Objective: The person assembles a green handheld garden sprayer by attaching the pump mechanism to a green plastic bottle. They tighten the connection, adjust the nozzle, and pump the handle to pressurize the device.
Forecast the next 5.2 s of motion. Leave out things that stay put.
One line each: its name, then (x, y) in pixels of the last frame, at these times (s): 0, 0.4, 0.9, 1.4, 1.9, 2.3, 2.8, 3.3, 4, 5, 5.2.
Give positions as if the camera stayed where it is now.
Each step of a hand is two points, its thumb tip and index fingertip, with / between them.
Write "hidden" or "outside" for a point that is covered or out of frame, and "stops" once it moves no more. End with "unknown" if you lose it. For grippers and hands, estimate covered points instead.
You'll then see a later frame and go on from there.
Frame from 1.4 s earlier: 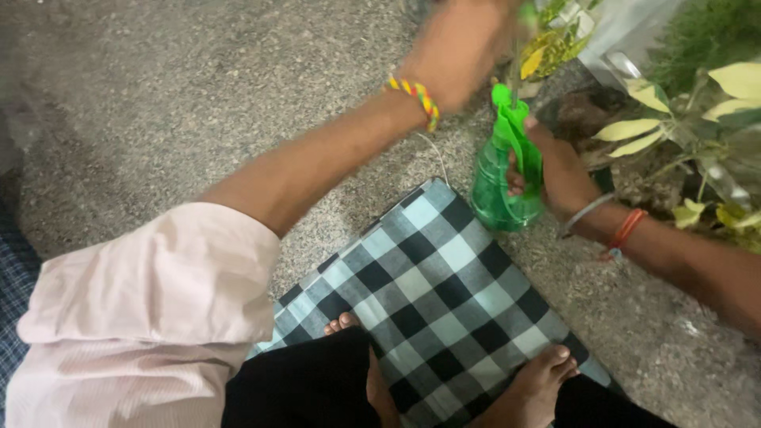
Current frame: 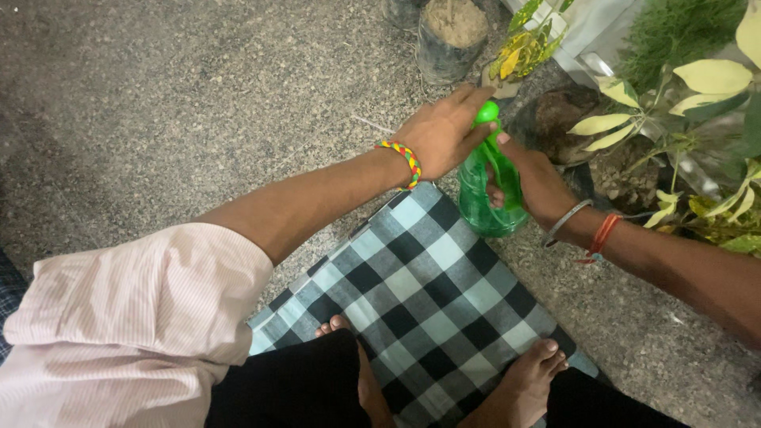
green pump spray bottle: (491, 176) (496, 174) (495, 171) (498, 171) (506, 175) (502, 178) (506, 178) (505, 178) (503, 180) (456, 164) (440, 169)
left hand: (492, 130)/(493, 90) (505, 158)/(496, 74) (504, 175)/(499, 71) (497, 177)/(488, 68) (471, 166)/(470, 93) (472, 163)/(477, 101) (473, 157)/(474, 107) (467, 153)/(467, 105) (477, 188)/(460, 101) (533, 207)/(444, 95) (516, 200)/(428, 99)
right hand: (505, 135)/(490, 176) (522, 123)/(502, 161) (518, 121)/(497, 154) (522, 115)/(504, 158) (539, 136)/(533, 172) (537, 146)/(529, 180) (531, 150)/(519, 184) (530, 147)/(520, 184) (523, 147)/(514, 187) (470, 100)/(450, 130) (456, 106)/(438, 131)

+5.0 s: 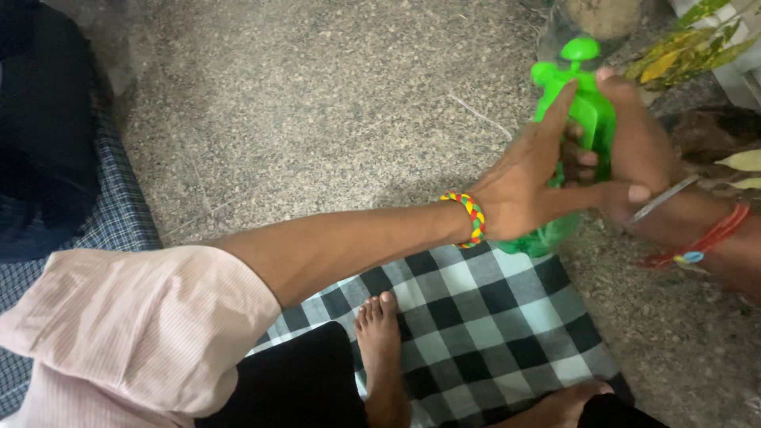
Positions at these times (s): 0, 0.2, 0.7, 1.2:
green pump spray bottle: (561, 155) (540, 158) (528, 176) (526, 173)
left hand: (641, 212)/(569, 80) (624, 201)/(550, 82) (597, 210)/(535, 96) (591, 219)/(536, 103)
right hand: (597, 91)/(563, 121) (577, 96)/(548, 120) (546, 112)/(525, 128) (554, 116)/(530, 137)

